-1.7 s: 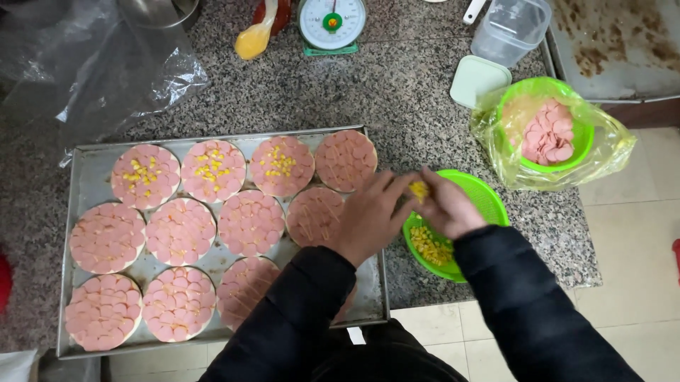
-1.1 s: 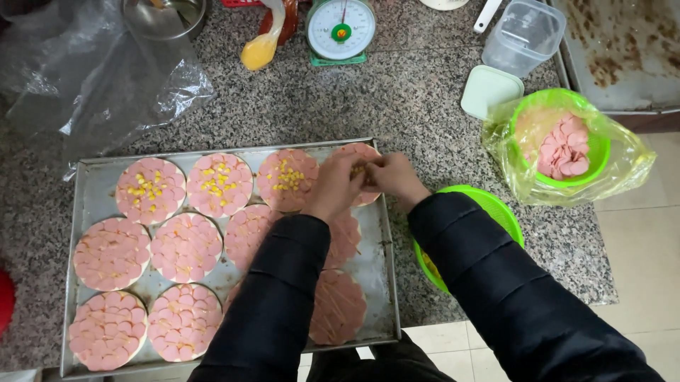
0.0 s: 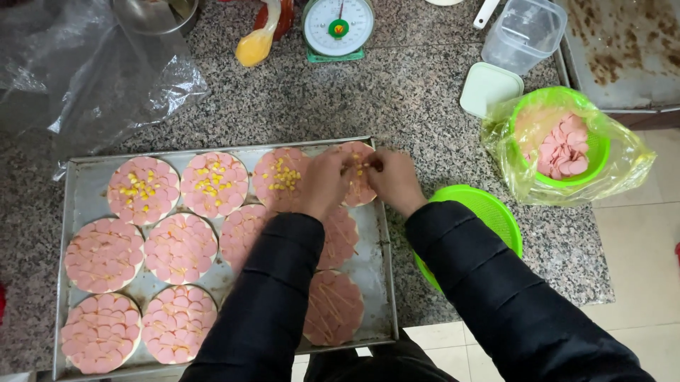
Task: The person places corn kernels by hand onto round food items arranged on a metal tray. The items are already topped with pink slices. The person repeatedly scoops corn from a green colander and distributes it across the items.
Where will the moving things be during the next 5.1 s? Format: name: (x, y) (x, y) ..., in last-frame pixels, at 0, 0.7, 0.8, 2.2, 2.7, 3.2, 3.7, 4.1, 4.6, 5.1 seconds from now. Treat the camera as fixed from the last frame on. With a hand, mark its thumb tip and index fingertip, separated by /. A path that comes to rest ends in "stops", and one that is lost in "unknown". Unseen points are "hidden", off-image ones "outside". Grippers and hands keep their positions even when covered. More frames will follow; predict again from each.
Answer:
left hand: (353, 168)/(356, 166) (354, 163)/(365, 154) (354, 161)/(366, 152) (335, 172)/(338, 160) (333, 174)/(335, 171) (372, 183)/(380, 167) (419, 233)/(426, 221) (417, 245)/(402, 219) (410, 261)/(392, 227) (414, 261)/(404, 225)
right hand: (369, 169)/(366, 161) (372, 172)/(368, 165) (377, 165)/(373, 161) (372, 168)/(362, 160) (383, 161)/(371, 155) (418, 173)/(417, 160) (490, 199)/(485, 190) (446, 214)/(443, 207) (424, 261)/(423, 253) (412, 258)/(422, 255)

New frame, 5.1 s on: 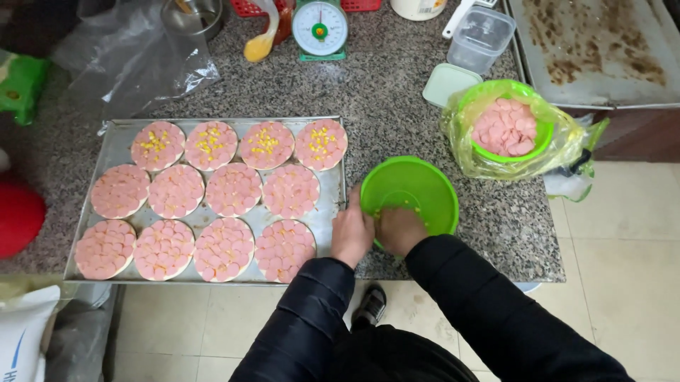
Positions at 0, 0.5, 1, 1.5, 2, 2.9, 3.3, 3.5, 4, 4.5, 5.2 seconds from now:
handful of corn kernels: hidden hidden hidden (189, 193) (101, 188) (122, 193) (126, 191) (118, 190) (125, 190) (128, 190) (117, 188)
left hand: (363, 214)/(359, 185) (365, 210)/(352, 190) (349, 198)/(347, 185) (215, 203)/(211, 181) (97, 185)/(107, 170) (113, 173)/(123, 172) (126, 184)/(133, 182) (108, 181)/(119, 177) (139, 198)/(142, 182) (151, 200)/(145, 183) (123, 195)/(126, 183)
right hand: (373, 226)/(385, 226) (397, 196)/(392, 206) (380, 173)/(382, 193) (196, 172)/(192, 182) (131, 180)/(132, 188) (155, 177)/(157, 175) (151, 181)/(153, 179) (157, 181)/(157, 179) (144, 185)/(149, 186) (144, 178)/(148, 172) (149, 183)/(148, 183)

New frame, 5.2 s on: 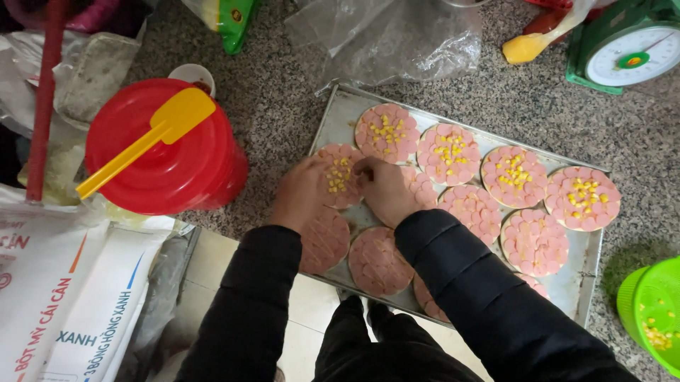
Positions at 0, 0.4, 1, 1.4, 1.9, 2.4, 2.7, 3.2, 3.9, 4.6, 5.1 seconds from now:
green plastic colander: (657, 318) (657, 318) (657, 318) (657, 318) (657, 318) (654, 315) (660, 313) (652, 313) (673, 317) stops
handful of corn kernels: hidden hidden hidden hidden hidden hidden hidden hidden hidden (475, 222) (407, 195)
left hand: (330, 177)/(331, 163) (321, 177)/(318, 162) (334, 196)/(329, 178) (422, 193)/(427, 180) (629, 306)/(610, 268) (616, 299)/(622, 260) (617, 299)/(623, 262) (614, 299)/(599, 262) (598, 301)/(586, 273) (475, 229)/(474, 201) (418, 188)/(421, 183)
right hand: (363, 175)/(355, 171) (366, 168)/(358, 162) (401, 168)/(392, 162) (568, 219)/(560, 210) (623, 287)/(633, 291) (624, 309)/(626, 306) (597, 291)/(595, 305) (639, 292)/(621, 294) (643, 289)/(628, 294) (474, 199)/(473, 207) (407, 192)/(405, 192)

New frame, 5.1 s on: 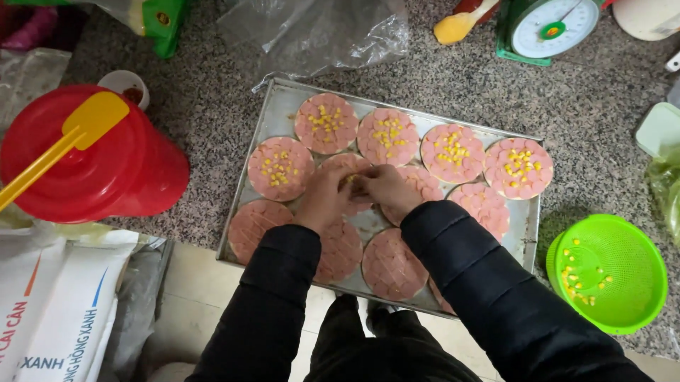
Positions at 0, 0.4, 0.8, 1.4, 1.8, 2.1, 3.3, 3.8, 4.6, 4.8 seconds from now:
left hand: (356, 172)/(361, 168) (362, 159)/(367, 165) (357, 153)/(353, 159) (347, 178)/(345, 167) (345, 186)/(350, 184) (338, 185)/(340, 175) (335, 180)/(341, 163) (337, 191)/(341, 175) (332, 174)/(337, 164) (409, 190)/(417, 172)
right hand: (351, 178)/(352, 179) (357, 176)/(355, 172) (359, 167)/(353, 162) (357, 178)/(351, 175) (361, 186)/(356, 178) (353, 185)/(351, 179) (365, 172)/(359, 169) (372, 170)/(368, 167) (403, 175)/(394, 177) (473, 192)/(461, 191)

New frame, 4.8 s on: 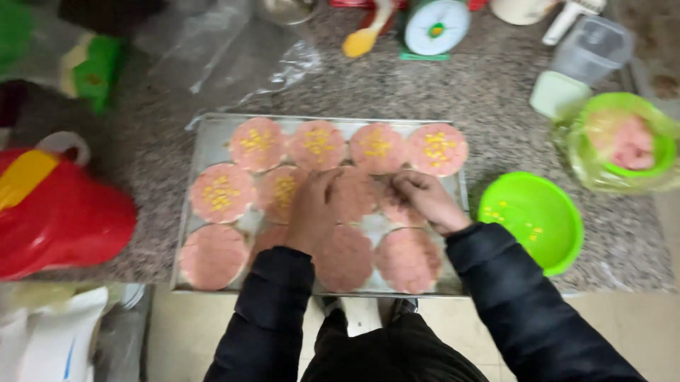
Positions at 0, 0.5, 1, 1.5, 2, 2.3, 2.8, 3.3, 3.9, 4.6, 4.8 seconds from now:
handful of corn kernels: hidden hidden hidden hidden hidden hidden (463, 202) (364, 194) (347, 191) stops
left hand: (339, 189)/(344, 172) (489, 230)/(469, 204) (475, 229)/(469, 197) (475, 226)/(469, 198) (466, 210)/(455, 197) (461, 210)/(454, 199) (463, 203)/(449, 193) (364, 180)/(350, 172) (347, 180)/(351, 176) (333, 195)/(339, 188) (331, 198)/(336, 189)
right hand: (400, 179)/(390, 181) (491, 206)/(492, 204) (505, 223)/(507, 226) (470, 229)/(472, 241) (511, 200)/(501, 207) (517, 196)/(505, 212) (451, 181)/(448, 192) (357, 189)/(356, 190) (354, 182)/(349, 176) (360, 195)/(353, 190) (362, 187)/(354, 183)

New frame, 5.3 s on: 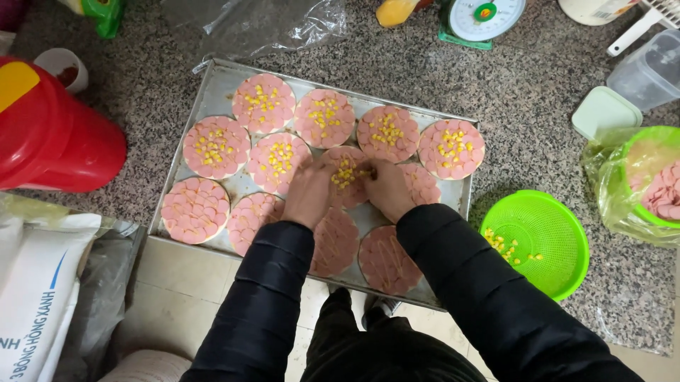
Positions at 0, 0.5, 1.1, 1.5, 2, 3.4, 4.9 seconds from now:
left hand: (333, 179)/(339, 173) (335, 182)/(336, 174) (338, 192)/(339, 187) (336, 176)/(346, 169) (333, 169)/(342, 158) (479, 240)/(455, 210) (482, 245)/(490, 207)
right hand: (363, 174)/(360, 167) (360, 176)/(356, 166) (366, 176)/(363, 174) (360, 163)/(355, 164) (362, 155)/(355, 151) (505, 220)/(504, 216) (479, 263)/(479, 250)

